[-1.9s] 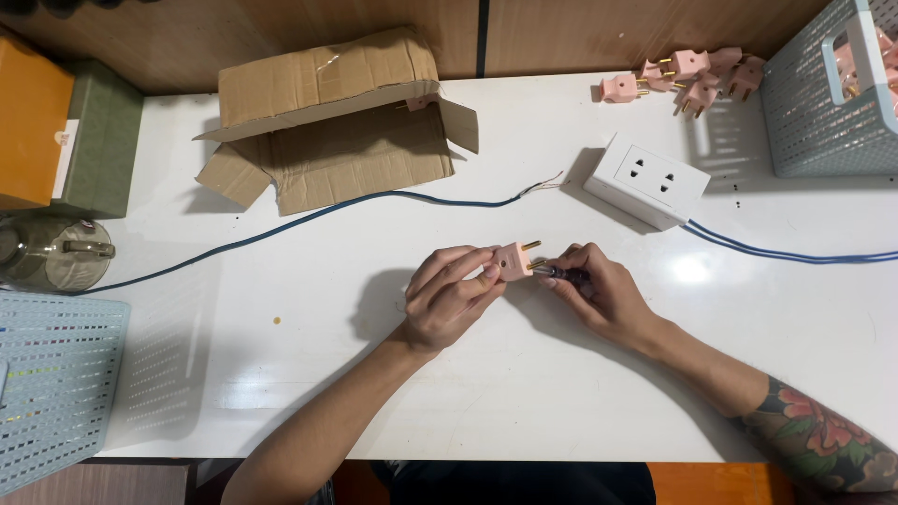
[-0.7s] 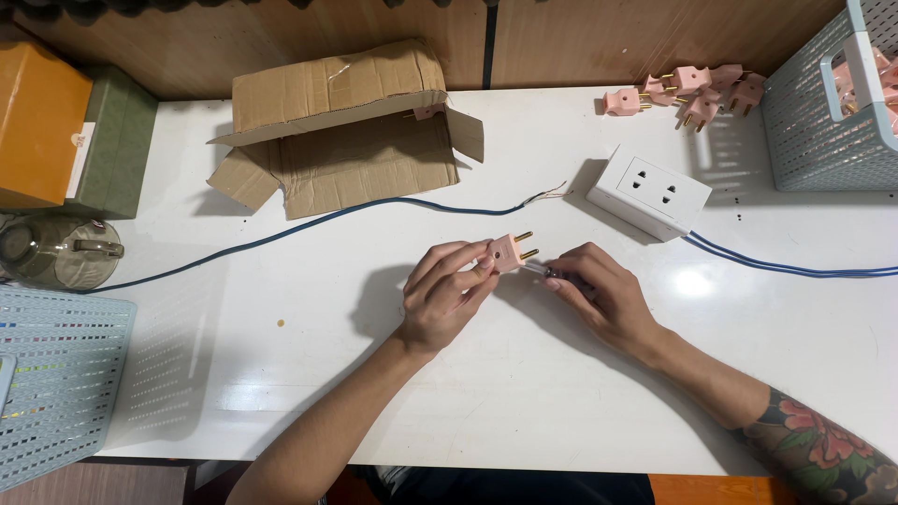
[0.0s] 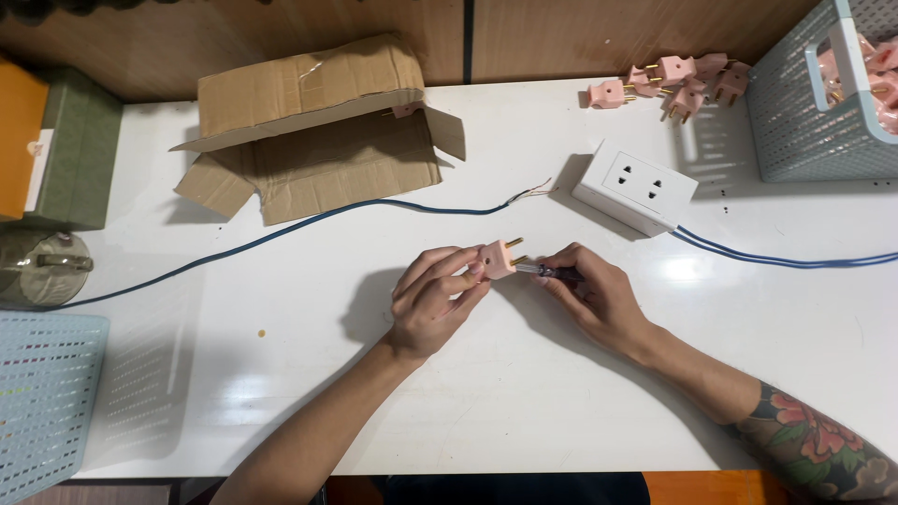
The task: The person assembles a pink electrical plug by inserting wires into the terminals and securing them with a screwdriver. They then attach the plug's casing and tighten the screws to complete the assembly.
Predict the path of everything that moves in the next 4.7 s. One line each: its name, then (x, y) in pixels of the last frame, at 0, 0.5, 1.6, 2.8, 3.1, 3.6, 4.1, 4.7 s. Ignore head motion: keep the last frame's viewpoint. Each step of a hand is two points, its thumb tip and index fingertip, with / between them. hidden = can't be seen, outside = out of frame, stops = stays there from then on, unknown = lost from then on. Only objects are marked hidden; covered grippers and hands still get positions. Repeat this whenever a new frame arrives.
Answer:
pink two-pin plug: (495, 260) (494, 254) (499, 249) (477, 225) (485, 233) (485, 238) (491, 238) (495, 239)
left hand: (487, 262)/(484, 269) (482, 260)/(480, 269) (489, 252)/(484, 258) (481, 244)/(472, 234) (488, 251)/(473, 241) (486, 251)/(472, 246) (488, 251)/(479, 250) (491, 250)/(484, 248)

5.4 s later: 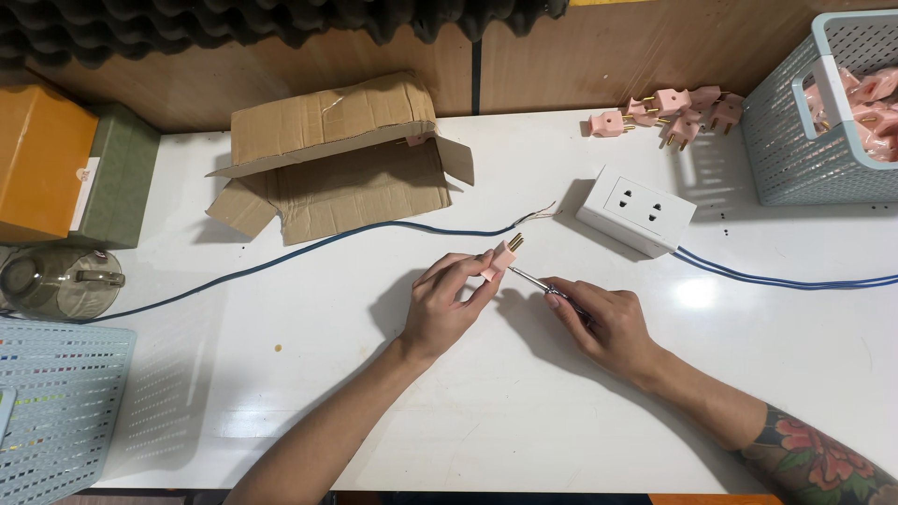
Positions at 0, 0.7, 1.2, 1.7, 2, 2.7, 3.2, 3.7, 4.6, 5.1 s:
pink two-pin plug: (501, 260) (498, 262) (495, 260) (493, 260) (494, 258) (501, 263) (513, 285) (513, 291) (474, 241) (523, 285)
clear-handled tester screwdriver: (553, 290) (555, 293) (550, 289) (546, 288) (547, 287) (557, 286) (558, 291) (559, 298) (552, 253) (555, 256)
left hand: (493, 270)/(488, 266) (491, 269)/(487, 263) (495, 274)/(483, 264) (493, 273)/(478, 267) (493, 274)/(478, 267) (495, 282)/(490, 274) (505, 302)/(505, 298) (503, 306)/(501, 303) (471, 263)/(473, 229) (512, 295)/(534, 300)
right hand: (555, 298)/(546, 288) (552, 299)/(543, 287) (550, 295)/(541, 284) (548, 296)/(541, 280) (547, 296)/(541, 280) (555, 294)/(558, 281) (562, 292)/(554, 290) (561, 298)/(547, 314) (571, 263)/(561, 244) (553, 306)/(570, 250)

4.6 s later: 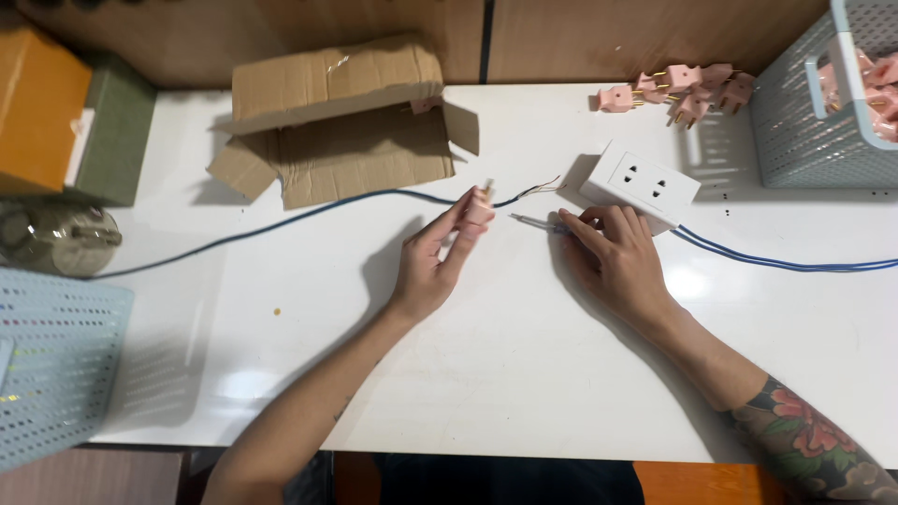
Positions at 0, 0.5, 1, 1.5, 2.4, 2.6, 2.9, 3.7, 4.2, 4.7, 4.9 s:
pink two-pin plug: (478, 208) (525, 254) (540, 272) (547, 275) (507, 261) (496, 254) (503, 259) (529, 264) (528, 256) (542, 263) (544, 267)
left hand: (474, 229)/(477, 196) (514, 263)/(534, 269) (528, 293)/(520, 261) (534, 292)/(529, 260) (513, 278)/(500, 246) (506, 260)/(492, 242) (514, 275)/(502, 240) (525, 270)/(532, 241) (472, 210)/(458, 181) (404, 137)/(393, 117) (406, 123)/(401, 105)
right hand: (572, 237)/(564, 216) (554, 275)/(574, 219) (551, 284)/(553, 251) (563, 280)/(560, 255) (562, 259)/(565, 229) (564, 266)/(564, 236) (553, 277)/(560, 234) (536, 282)/(536, 247) (535, 276)/(537, 244) (549, 283)/(547, 251) (550, 287)/(545, 256)

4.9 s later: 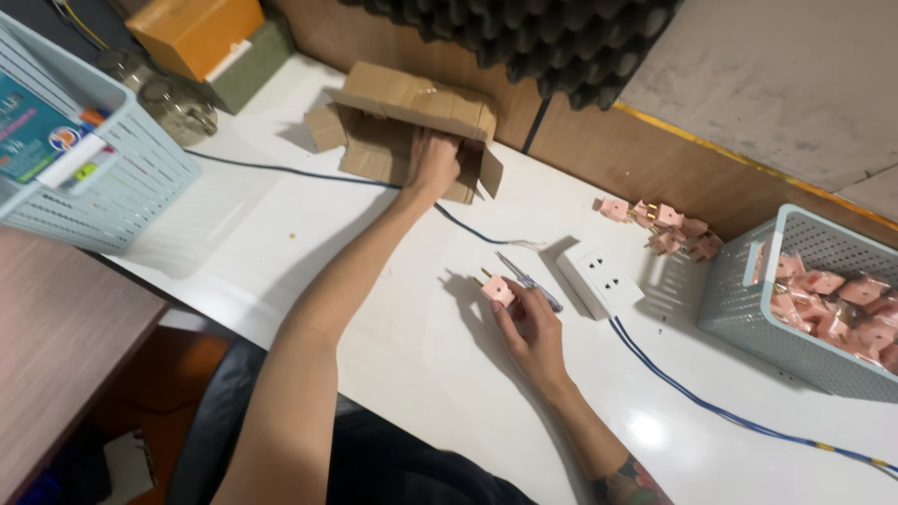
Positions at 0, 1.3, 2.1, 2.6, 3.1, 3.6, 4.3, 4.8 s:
pink two-pin plug: (498, 290) (505, 283) (503, 262) (500, 253) (494, 250) (500, 256) stops
left hand: (457, 153)/(460, 139) (458, 153)/(461, 133) (466, 195)/(458, 163) (486, 266)/(502, 233) (484, 258)/(498, 234) (488, 260)/(493, 247) (490, 263)/(503, 241) (487, 268)/(498, 243)
right hand: (495, 307)/(503, 284) (503, 301)/(516, 272) (500, 279)/(514, 251) (496, 269)/(509, 243) (495, 271)/(510, 242) (509, 270)/(503, 267) stops

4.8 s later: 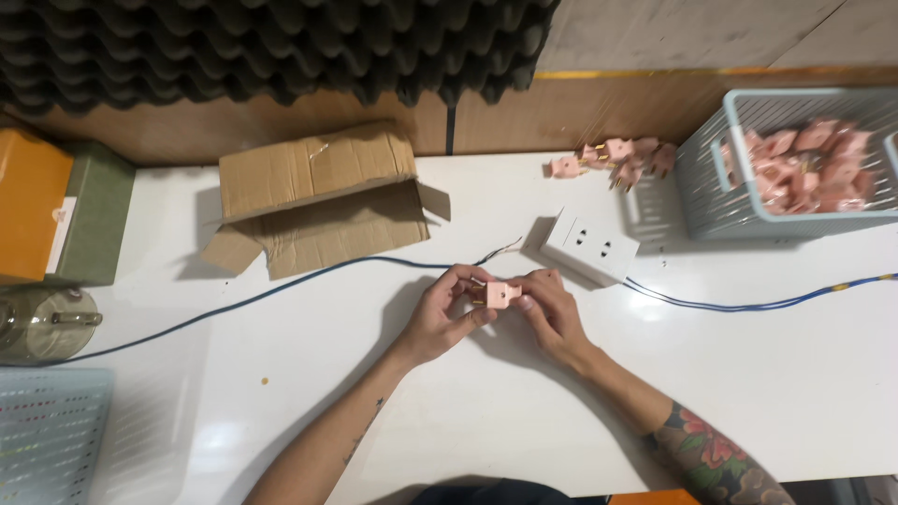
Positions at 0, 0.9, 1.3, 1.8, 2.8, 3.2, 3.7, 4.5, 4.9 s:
pink two-pin plug: (500, 295) (458, 286) (463, 304) (481, 303) (498, 286) (506, 284) (498, 286) (458, 256) (450, 256)
left hand: (501, 316)/(494, 281) (476, 288)/(463, 277) (454, 278)/(478, 278) (486, 322)/(492, 277) (478, 287)/(485, 275) (494, 305)/(494, 298) (486, 294)/(501, 276) (466, 273)/(457, 238) (463, 272)/(445, 248)
right hand: (522, 298)/(504, 290) (493, 318)/(482, 313) (493, 316)/(488, 313) (497, 311)/(504, 272) (499, 301)/(509, 290) (519, 285)/(520, 281) (519, 285)/(511, 273) (526, 284)/(507, 272) (522, 289)/(505, 278)

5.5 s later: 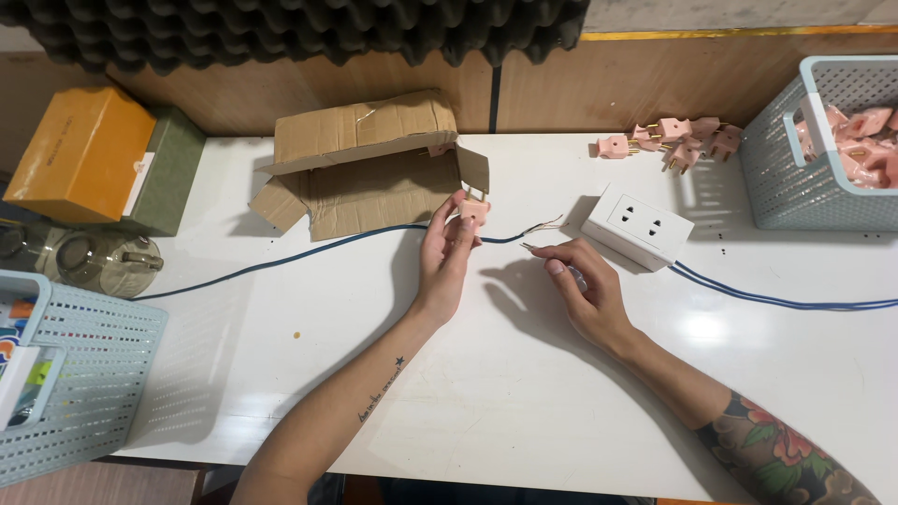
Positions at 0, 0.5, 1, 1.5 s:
pink two-pin plug: (474, 210) (467, 218) (443, 205) (439, 205)
left hand: (469, 223)/(461, 198) (472, 225)/(455, 210) (454, 216)/(422, 186) (453, 215)/(428, 189)
right hand: (554, 261)/(536, 250) (545, 268)/(531, 260) (541, 280)/(528, 273) (534, 283)/(521, 278)

